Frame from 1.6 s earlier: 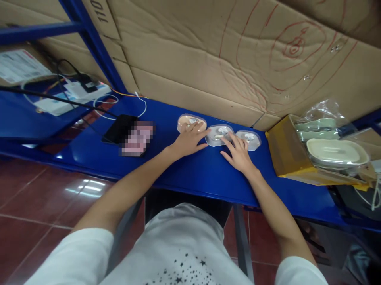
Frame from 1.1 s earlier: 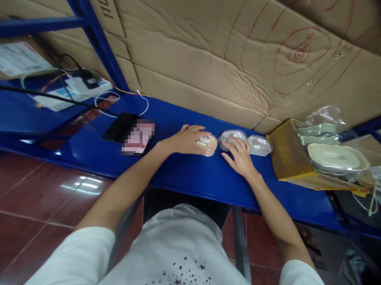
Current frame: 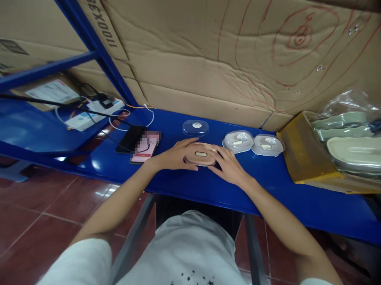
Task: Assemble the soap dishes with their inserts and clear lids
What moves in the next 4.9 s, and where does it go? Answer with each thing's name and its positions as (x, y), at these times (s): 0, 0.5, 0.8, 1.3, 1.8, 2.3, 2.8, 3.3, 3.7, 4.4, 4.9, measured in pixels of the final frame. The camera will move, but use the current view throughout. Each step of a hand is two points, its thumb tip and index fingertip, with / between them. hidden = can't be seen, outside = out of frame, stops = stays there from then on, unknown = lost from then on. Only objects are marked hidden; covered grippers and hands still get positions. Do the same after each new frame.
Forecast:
peach soap dish insert: (200, 155) (200, 152) (200, 152) (191, 138) (193, 142) (195, 141) stops
lavender-grey soap dish insert: (238, 142) (238, 142) (238, 142) (238, 142) (236, 143) (228, 148) (225, 151) (225, 151) (224, 153) (233, 143) (229, 146)
clear lid with sticker: (239, 139) (239, 139) (239, 139) (239, 139) (236, 140) (228, 145) (232, 137) (221, 128) stops
cream soap dish base: hidden hidden hidden hidden hidden hidden (225, 153) (225, 153) (225, 153) (230, 162) (228, 169)
left hand: (198, 169)/(205, 147) (197, 159)/(197, 143) (197, 160)/(197, 144) (190, 147)/(187, 134) (190, 149)/(191, 137) (190, 149)/(194, 144) (188, 146)/(193, 142) (187, 146)/(195, 141) (188, 146)/(194, 138) (215, 173)/(221, 163) (219, 180)/(221, 172)
right hand: (210, 166)/(206, 150) (210, 165)/(207, 146) (210, 164)/(209, 144) (213, 161)/(211, 146) (222, 154)/(221, 139) (226, 154)/(228, 140) (230, 145)/(235, 132) (222, 134)/(221, 127) (223, 163)/(222, 146) (233, 151)/(231, 143) (238, 150)/(237, 138)

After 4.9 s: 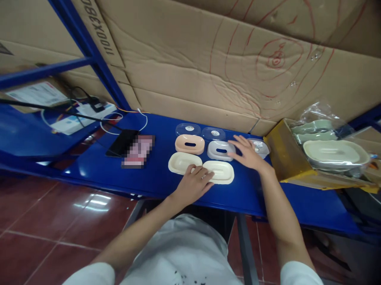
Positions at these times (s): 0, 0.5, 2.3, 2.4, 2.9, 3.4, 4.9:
lavender-grey soap dish insert: (258, 149) (253, 154) hidden (249, 157) (251, 150) (252, 139) (245, 150)
clear lid with sticker: (259, 146) (254, 151) (240, 137) stops
left hand: (211, 182)/(214, 175) (211, 177)/(214, 174) (210, 179)/(212, 177) (210, 179)/(212, 177) (210, 179)/(212, 178) (211, 180)/(213, 178) (204, 173)/(209, 169)
right hand: (229, 154)/(229, 143) (252, 160)/(254, 145) unknown

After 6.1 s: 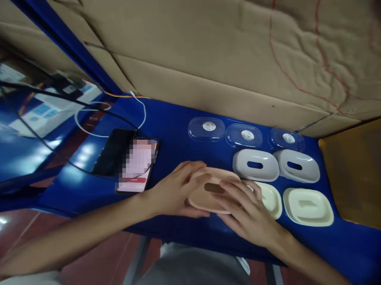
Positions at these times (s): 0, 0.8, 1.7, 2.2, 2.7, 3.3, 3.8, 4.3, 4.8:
peach soap dish insert: (213, 189) (215, 187) (216, 178) stops
clear lid with sticker: (206, 128) (206, 128) (206, 128) (206, 128) (210, 130) (224, 170) (219, 183) (217, 177) (217, 179)
left hand: (209, 216)/(214, 177) (199, 200)/(219, 177) (207, 194)/(220, 168) (211, 147)/(212, 120) (208, 145)/(206, 121) (216, 188)/(221, 162) (214, 202)/(221, 178) (212, 194)/(216, 170) (211, 197)/(216, 169)
right hand: (222, 210)/(216, 199) (229, 203)/(216, 193) (232, 196)/(217, 185) (235, 199)/(224, 185) (237, 205)/(227, 191) (236, 204)/(234, 186) (232, 207)/(223, 188) (232, 199)/(229, 175) (233, 200)/(226, 179)

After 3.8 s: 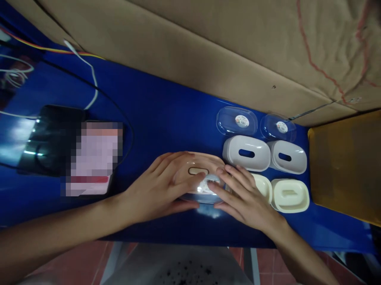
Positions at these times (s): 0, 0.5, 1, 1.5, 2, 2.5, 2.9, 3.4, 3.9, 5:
peach soap dish insert: (198, 174) (198, 173) (199, 175) (198, 177) (198, 174) (197, 175) (197, 172) (197, 160) (184, 134) (180, 114)
clear lid with sticker: (202, 179) (201, 173) (200, 175) (199, 177) (199, 174) (199, 174) (198, 172) (198, 158) (184, 132) (181, 109)
cream soap dish base: (198, 172) hidden hidden hidden hidden hidden hidden hidden (184, 136) (182, 116)
cream soap dish base: (263, 188) (263, 188) (263, 188) (263, 188) (263, 188) (263, 188) (263, 188) (263, 188) (263, 188) (233, 185)
left hand: (197, 200)/(205, 176) (195, 191)/(199, 166) (193, 194)/(200, 164) (191, 194)/(200, 163) (189, 188)/(200, 160) (190, 190)/(199, 161) (189, 188)/(198, 158) (189, 175)/(195, 148) (180, 150)/(178, 121) (219, 197)/(219, 178)
right hand: (216, 203)/(208, 185) (217, 194)/(215, 172) (218, 196)/(211, 176) (218, 196)/(208, 179) (219, 192)/(210, 175) (222, 189)/(214, 175) (222, 188)/(213, 172) (231, 183)/(227, 170) (241, 179)/(238, 167) (248, 172)/(252, 148)

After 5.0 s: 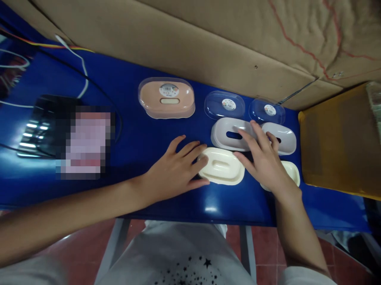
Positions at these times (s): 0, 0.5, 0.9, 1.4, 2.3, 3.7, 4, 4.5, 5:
lavender-grey soap dish insert: (233, 135) (231, 133) (222, 141) (216, 146) (213, 146) stops
cream soap dish base: (221, 166) (215, 163) (209, 157) (191, 138) (211, 142) (210, 145) stops
left hand: (208, 179)/(208, 160) (200, 177)/(201, 159) (199, 165)/(198, 151) (192, 156)/(192, 143) (196, 158)/(202, 135) (195, 159)/(202, 136) (194, 159)/(203, 138) (194, 158)/(204, 144) (197, 162)/(204, 145)
right hand: (236, 153)/(238, 129) (236, 151)/(238, 129) (230, 162)/(228, 141) (225, 168)/(223, 148) (218, 168)/(222, 147) (223, 166)/(218, 153) (224, 166)/(217, 154) (222, 167)/(215, 156) (222, 168)/(215, 158)

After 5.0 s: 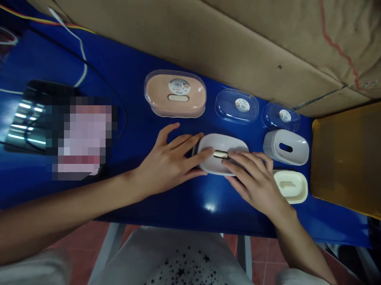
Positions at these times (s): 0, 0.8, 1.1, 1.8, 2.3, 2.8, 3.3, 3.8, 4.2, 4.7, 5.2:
lavender-grey soap dish insert: (222, 154) (219, 164) (219, 165) (221, 188) (220, 162) (219, 165) (219, 169) (218, 169) (219, 162) (218, 161) (217, 159)
clear lid with sticker: (237, 106) (237, 106) (237, 106) (242, 133) (242, 158) (222, 167) (221, 167) (221, 167) (221, 161) (220, 160) (219, 158)
cream soap dish base: (221, 154) (219, 164) (219, 165) (220, 188) (220, 162) hidden hidden hidden hidden hidden hidden
left hand: (204, 167)/(213, 151) (207, 178)/(209, 161) (205, 179)/(209, 164) (203, 199)/(215, 178) (207, 177)/(215, 150) (207, 179)/(218, 156) (204, 179)/(218, 159) (208, 185)/(217, 160) (206, 179)/(216, 153) (204, 179)/(217, 164) (201, 174)/(214, 163)
right hand: (229, 175)/(224, 164) (231, 177)/(230, 162) (236, 169)/(235, 157) (234, 146)/(239, 119) (233, 178)/(242, 144) (220, 187)/(216, 162) (217, 193)/(213, 166) (218, 193)/(216, 166) (232, 186)/(231, 157) (229, 184)/(226, 159) (227, 180)/(225, 156)

